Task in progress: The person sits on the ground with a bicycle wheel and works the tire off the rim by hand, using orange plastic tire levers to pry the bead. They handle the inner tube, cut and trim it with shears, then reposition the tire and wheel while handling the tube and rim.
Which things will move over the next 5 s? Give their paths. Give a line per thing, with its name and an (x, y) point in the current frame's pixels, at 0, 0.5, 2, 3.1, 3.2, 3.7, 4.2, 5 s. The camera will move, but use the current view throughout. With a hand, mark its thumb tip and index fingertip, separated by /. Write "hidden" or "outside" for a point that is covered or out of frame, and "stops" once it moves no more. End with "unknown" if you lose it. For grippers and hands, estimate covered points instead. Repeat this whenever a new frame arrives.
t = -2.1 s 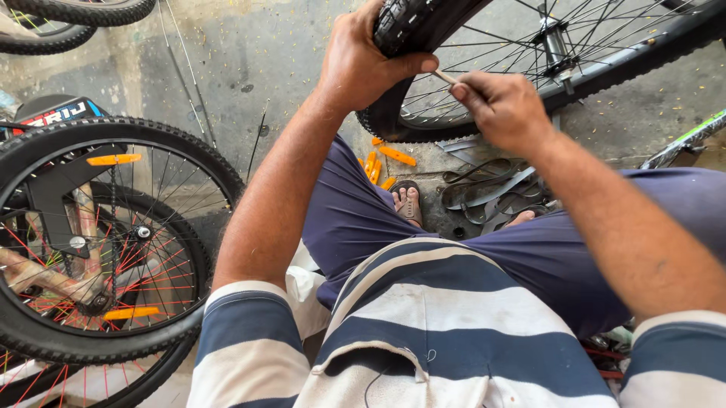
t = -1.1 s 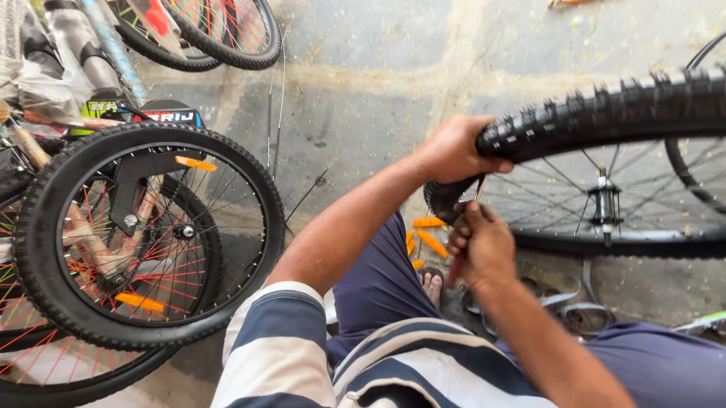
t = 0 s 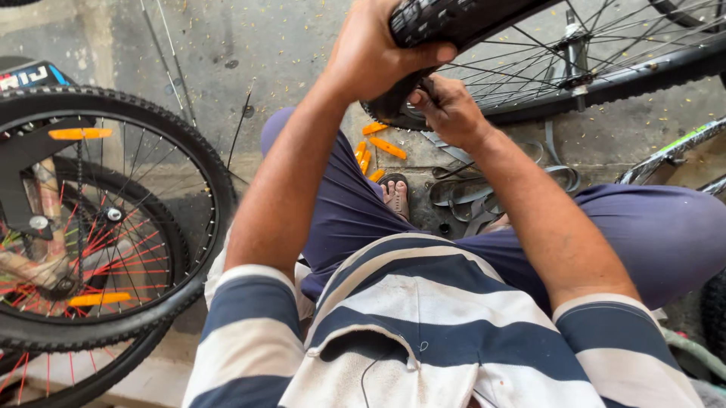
bicycle wheel with black knobby tire: (571, 48) (596, 34) hidden (623, 38) (623, 37) (634, 36) (605, 40) (460, 37)
red-handled screwdriver: (431, 93) (440, 87) (470, 107) (459, 77) (459, 75) (509, 84) (407, 121) hidden
left hand: (448, 58)/(434, 19) (486, 31)/(471, 12) unknown
right hand: (407, 96)/(408, 93) (422, 78)/(433, 65) (454, 100)/(477, 69) (459, 80)/(456, 82) (457, 78)/(455, 82) (463, 77)/(476, 78) (406, 113)/(405, 118) (437, 184)/(464, 143)

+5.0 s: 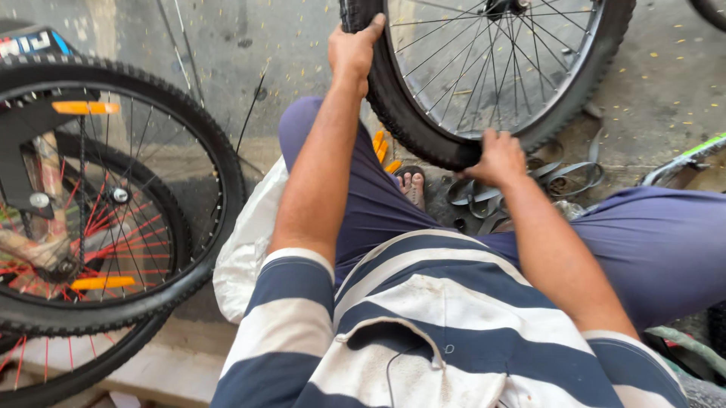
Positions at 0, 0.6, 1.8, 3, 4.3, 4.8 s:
bicycle wheel with black knobby tire: (499, 23) (472, 38) (473, 32) (480, 40) hidden (433, 85)
left hand: (385, 14)/(373, 17) (347, 27)/(353, 59) (383, 36)/(389, 39) (374, 17)/(396, 46) unknown
right hand: (459, 177)/(489, 136) (407, 158)/(427, 108) (415, 84)/(431, 107) (396, 118)/(429, 113) (479, 106)/(488, 91) (519, 128)/(529, 118)

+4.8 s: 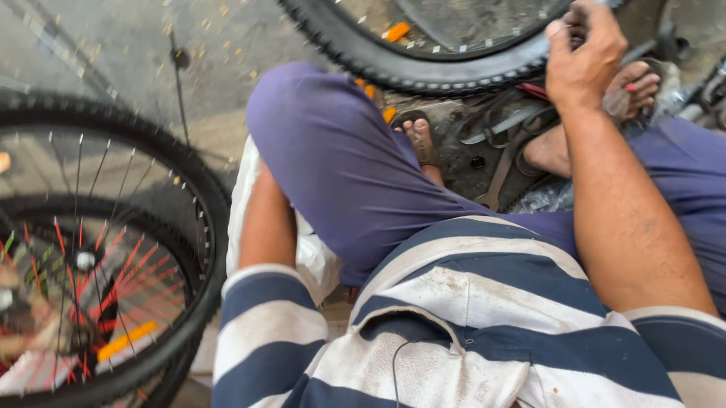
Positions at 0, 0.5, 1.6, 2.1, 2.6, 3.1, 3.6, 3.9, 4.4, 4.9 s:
orange spoke reflector: hidden hidden (272, 130) (315, 123) (328, 127) (316, 123) (290, 122) (267, 120) (199, 116) outside
left hand: (289, 55)/(269, 49) (353, 141)/(338, 131) (288, 125)/(275, 122) (312, 131)/(310, 115) (321, 130)/(318, 124) (319, 122)/(311, 123) (303, 121)/(299, 123) (298, 131)/(302, 127) (255, 104)/(243, 94) outside
right hand: (559, 36)/(574, 17) (574, 69)/(593, 69) (516, 114)/(525, 92) (547, 123)/(559, 104) (541, 123)/(551, 108) (507, 119)/(516, 104) (472, 120)/(487, 101) (458, 98)/(468, 83) (402, 126)/(400, 98) outside

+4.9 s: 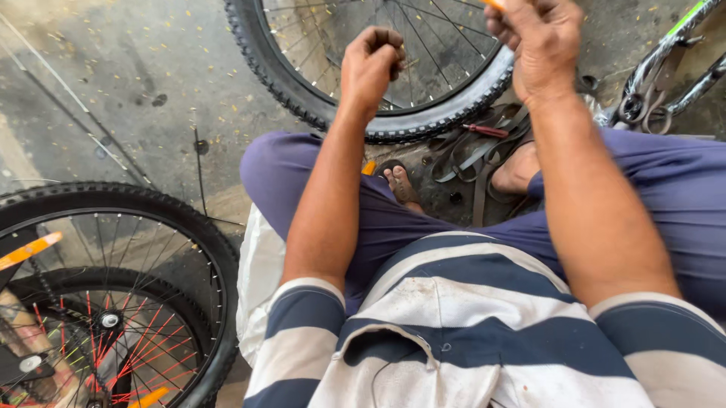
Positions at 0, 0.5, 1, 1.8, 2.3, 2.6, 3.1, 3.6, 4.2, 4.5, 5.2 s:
orange spoke reflector: (495, 5) (426, 50) (411, 61) (427, 82) (410, 84) (414, 88) (400, 89) (412, 89) (411, 91) hidden hidden
left hand: (395, 43)/(399, 38) (412, 34)/(412, 43) (414, 44)/(419, 51) (383, 26)/(384, 35) (385, 26)/(387, 40) (388, 27)/(390, 39) (389, 23)/(405, 51) (405, 29)/(425, 47) (407, 97)/(399, 66) (406, 99)/(403, 76) (411, 97)/(406, 79)
right hand: (502, 7)/(502, 8) (439, 66)/(442, 52) (418, 85)/(418, 68) (435, 92)/(438, 79) (420, 89)/(415, 73) (428, 89)/(421, 68) (396, 68)/(399, 55) (409, 66)/(413, 67) (420, 96)/(415, 87) (417, 97)/(410, 89) (415, 98)/(423, 85)

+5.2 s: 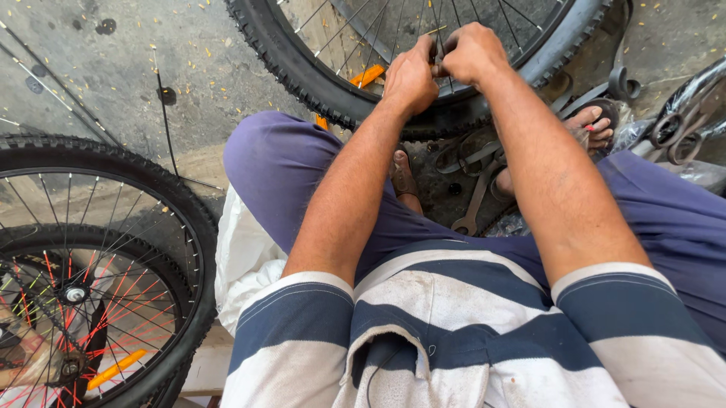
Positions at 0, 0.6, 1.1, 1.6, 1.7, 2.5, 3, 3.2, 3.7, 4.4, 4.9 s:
bicycle wheel with black knobby tire: (417, 14) (446, 43) outside outside outside outside (426, 27) stops
orange spoke reflector: hidden (452, 68) outside outside outside hidden hidden hidden hidden hidden hidden
orange spoke reflector: hidden hidden (308, 143) (308, 143) (308, 143) (249, 141) (450, 45) (469, 41) (451, 23) (441, 43) (435, 66)
left hand: (434, 73)/(432, 50) (419, 44)/(397, 33) (304, 166)/(300, 158) (304, 160)/(302, 158) (306, 148)/(300, 146) (250, 124)/(251, 128) (443, 23)/(446, 9) (415, 8)/(419, 1) (456, 33)/(448, 17) (443, 17)/(431, 28) (401, 35)/(392, 32)
right hand: (436, 71)/(447, 55) (452, 79)/(480, 53) (561, 30)/(578, 1) (505, 89)/(509, 77) (489, 106)/(492, 87) (536, 69)/(531, 36) (447, 54)/(446, 28) (461, 51)/(462, 36) (437, 49)/(465, 25) (451, 65)/(462, 33) (442, 83)/(451, 61)

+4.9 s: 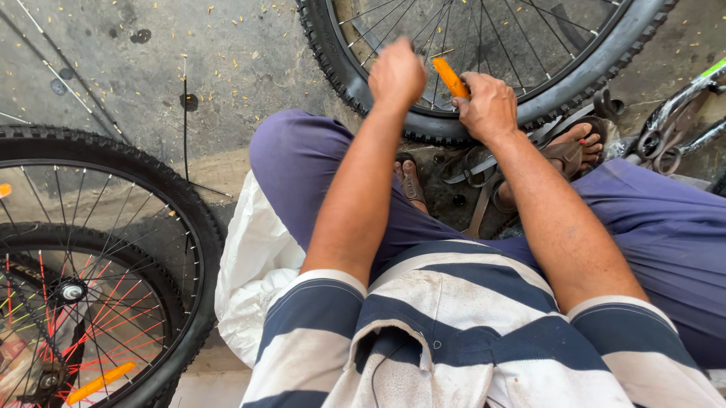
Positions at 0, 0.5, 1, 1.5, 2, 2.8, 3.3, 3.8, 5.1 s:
orange spoke reflector: (451, 79) (458, 82) (461, 79) (455, 68) (482, 58) (500, 57) (511, 61) (492, 72) (447, 76)
left hand: (419, 53)/(410, 51) (412, 90)/(408, 77) (419, 86)/(418, 77) (427, 81)/(423, 64) (425, 88)/(424, 74) (424, 88)/(425, 74) (414, 74)/(415, 71) (410, 72)/(411, 71) (432, 88)/(424, 68)
right hand: (454, 99)/(463, 79) (459, 100)/(467, 82) (463, 95)/(472, 76) (457, 86)/(467, 67) (486, 79)/(495, 57) (507, 75)/(520, 46) (524, 72)/(525, 54) (510, 75)/(503, 62) (450, 89)/(453, 68)

